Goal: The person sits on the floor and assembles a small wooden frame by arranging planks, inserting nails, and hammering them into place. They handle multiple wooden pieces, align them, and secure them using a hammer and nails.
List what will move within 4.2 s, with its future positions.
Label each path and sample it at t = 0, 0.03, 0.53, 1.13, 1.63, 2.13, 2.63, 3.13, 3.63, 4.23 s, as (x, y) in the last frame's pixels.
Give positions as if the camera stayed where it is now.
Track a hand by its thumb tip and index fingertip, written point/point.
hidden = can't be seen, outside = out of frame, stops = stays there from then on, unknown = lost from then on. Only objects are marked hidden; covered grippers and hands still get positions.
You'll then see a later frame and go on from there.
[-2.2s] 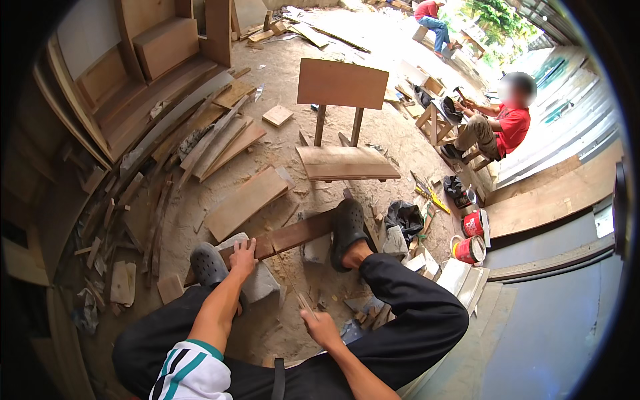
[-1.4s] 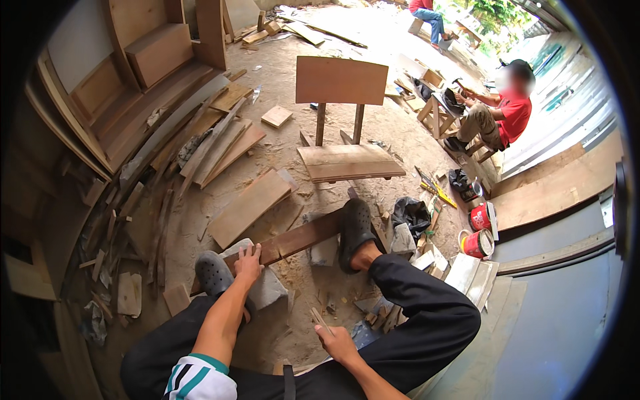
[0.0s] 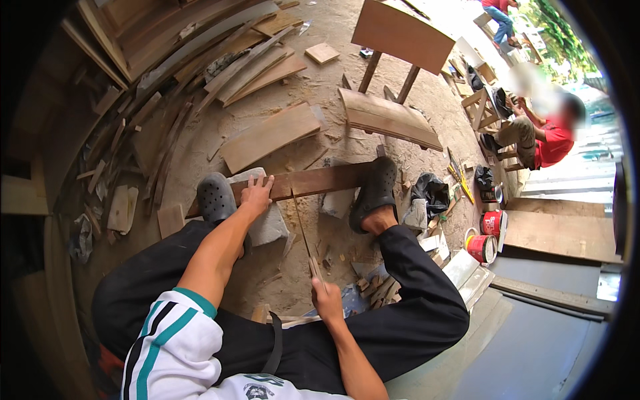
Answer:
hand saw with wooden handle: (308, 248) (308, 257) (303, 233) (306, 259) (298, 229) (297, 255) (317, 276) (360, 266) (349, 250) (351, 238)
left hand: (268, 204)/(270, 178) (268, 208)/(270, 182) (269, 210)/(272, 184) (266, 211)/(268, 186) (264, 209)/(269, 183) (258, 211)/(263, 185) (263, 209)/(266, 182) (307, 221)/(302, 190) (307, 247)/(312, 222) (301, 221)/(300, 189)
right hand: (313, 274)/(312, 292) (314, 281)/(313, 299) (311, 266)/(312, 284) (312, 283)/(313, 299) (302, 260)/(300, 272) (300, 281)/(300, 293) (321, 300)/(322, 317) (372, 305)/(365, 323) (350, 294)/(349, 300) (345, 290)/(349, 284)

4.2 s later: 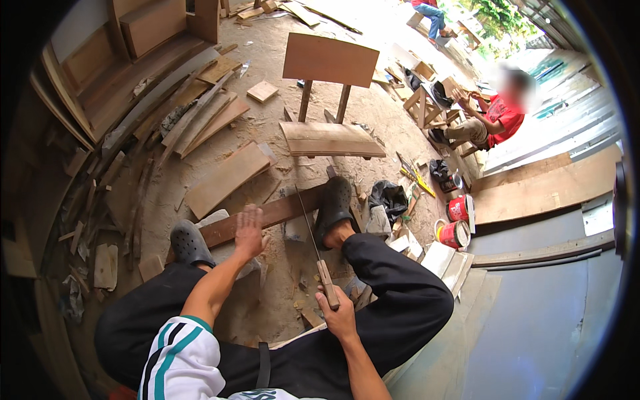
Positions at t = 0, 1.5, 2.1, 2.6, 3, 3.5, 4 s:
hand saw with wooden handle: (315, 248) (306, 257) (287, 271) (283, 273) (285, 274) (276, 259) (277, 257)
left hand: (273, 244)/(266, 215) (269, 258)/(269, 245) (242, 241)/(241, 214) stops
right hand: (320, 295)/(323, 290) (320, 292)/(321, 295) (300, 296)/(307, 303) (294, 296)/(300, 303) (291, 298)/(297, 305) (285, 283)/(292, 291) (287, 281)/(292, 288)

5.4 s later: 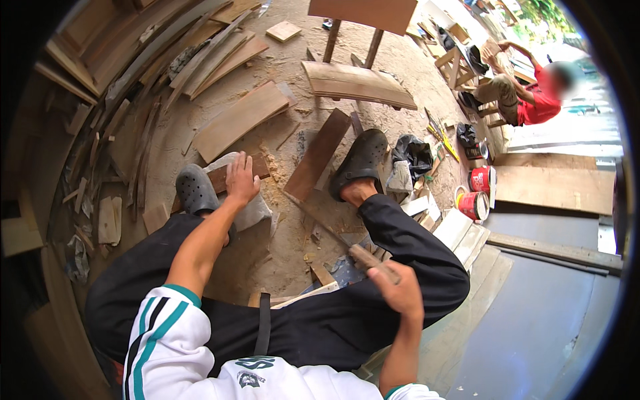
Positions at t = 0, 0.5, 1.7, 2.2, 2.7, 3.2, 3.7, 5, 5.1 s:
hand saw with wooden handle: (341, 241) (376, 212) (362, 211) (365, 215) (356, 217) (365, 206) (371, 214) (405, 187) (403, 183)
long dark brown plank: (318, 155) (322, 155) (318, 152) (312, 155) (312, 156) (305, 146) (310, 137) (312, 150) (306, 149)
left hand: (260, 178)/(253, 158) (305, 200)/(305, 204) (283, 185)/(278, 184) (285, 188)/(281, 188) (272, 179)/(265, 185) (263, 164)/(257, 164) (264, 127)/(258, 141) (258, 152)/(252, 146) (249, 153)/(240, 145)
right hand: (371, 271)/(376, 278) (386, 244)/(386, 256) (367, 238)/(370, 246) (371, 240)/(372, 248) (366, 238)/(366, 248) (373, 235)/(372, 246) (372, 232)/(373, 238) (390, 216)/(398, 208) (393, 212)/(398, 205)

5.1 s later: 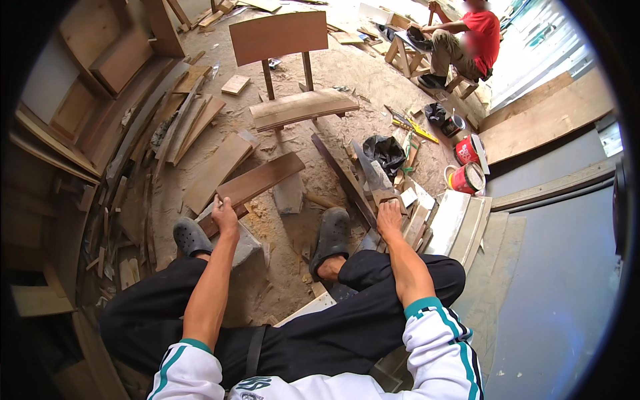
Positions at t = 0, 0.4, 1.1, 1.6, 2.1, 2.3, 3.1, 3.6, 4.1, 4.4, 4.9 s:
hand saw with wooden handle: (378, 183) (360, 190) (355, 185) (352, 170) stops
long dark brown plank: (261, 180) (256, 184) (260, 181) (289, 179) (294, 146) (281, 160) (287, 177) (266, 199) (217, 193) (261, 186) (260, 214)
short dark brown plank: (210, 223) (210, 223) (210, 223) (210, 223) (210, 223) (210, 223) (216, 228) (214, 225) (133, 247) stops
left hand: (226, 198)/(218, 194) (215, 211)/(208, 208) (220, 209)/(213, 206) (232, 190)/(230, 182) (234, 182)/(240, 185) (244, 208)/(252, 219) (237, 230)/(220, 207) (219, 239)/(200, 214) (174, 220)/(169, 224) (213, 202)/(218, 204) (213, 225)/(219, 228)
right hand: (380, 214)/(382, 206) (371, 224)/(374, 211) (373, 219)/(376, 213) (371, 163)/(363, 173) (350, 105)/(354, 100) (314, 106)/(321, 93) (312, 147)/(318, 130) (285, 171)/(290, 153) (267, 159)/(271, 140) (303, 156)/(307, 139) (301, 185)/(311, 175)

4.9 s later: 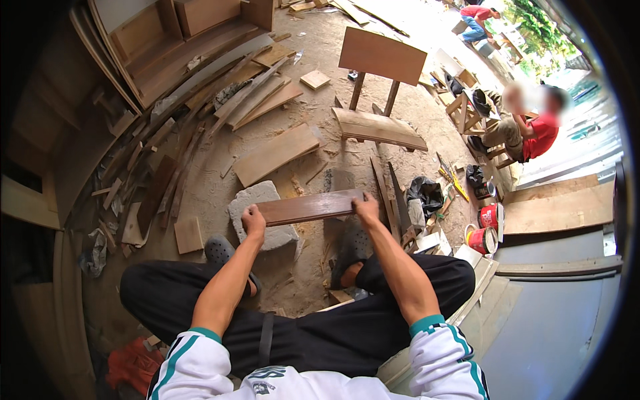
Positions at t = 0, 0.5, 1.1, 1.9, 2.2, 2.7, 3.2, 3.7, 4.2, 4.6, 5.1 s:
long dark brown plank: (305, 208) (271, 168) (274, 166) (276, 170) (265, 177) (258, 224) stops
stack of light wooden boards: (276, 153) (276, 153) (276, 153) (267, 153) (260, 155) (258, 212) (261, 215) (262, 216) (257, 215) (259, 213) (263, 215)
left hand: (253, 203)/(256, 207) (234, 181)/(228, 187) (240, 173)/(238, 183) (238, 165)/(232, 183) (206, 164)/(217, 177) (202, 203)/(205, 206) (207, 207)/(209, 206) (211, 199)/(212, 208) (213, 198)/(213, 208) (214, 198)/(214, 207) (219, 190)/(221, 201)
right hand: (353, 196)/(362, 190) (311, 150)/(315, 144) (307, 134)/(317, 135) (303, 137)/(310, 144) (295, 156)/(305, 149) (294, 232)/(295, 210) (308, 216)/(310, 207) (310, 207)/(312, 213) (296, 210)/(306, 189) (288, 234)/(279, 206) (300, 236)/(293, 207)

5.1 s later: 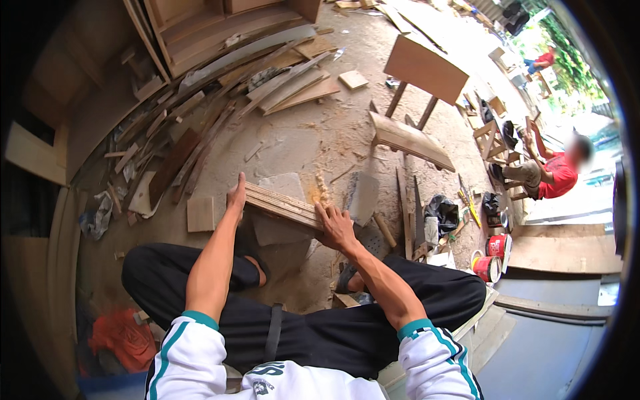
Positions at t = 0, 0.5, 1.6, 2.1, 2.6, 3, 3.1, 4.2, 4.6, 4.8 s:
long dark brown plank: (282, 214) (284, 217) (287, 225) (292, 225) (288, 229) (280, 243) stops
stack of light wooden boards: (286, 205) (288, 208) (290, 213) (296, 212) (293, 212) (286, 211) (284, 210) (292, 212) (293, 211) (299, 211)
left hand: (244, 172)/(243, 183) (253, 179)/(239, 187) (248, 182)/(239, 196) (247, 186)/(237, 201) (242, 183)/(233, 201) (221, 180)/(234, 195) (223, 180)/(233, 195) (246, 188)/(237, 199) (244, 187)/(235, 201) (250, 185)/(242, 199)
right hand: (319, 233)/(318, 203) (313, 231)/(312, 203) (336, 211)/(334, 226) (355, 210)/(340, 211) (346, 212)/(337, 217) (343, 212)/(338, 223) (342, 211)/(337, 221) (344, 213)/(339, 224) (302, 254)/(305, 244) (311, 254)/(316, 244)

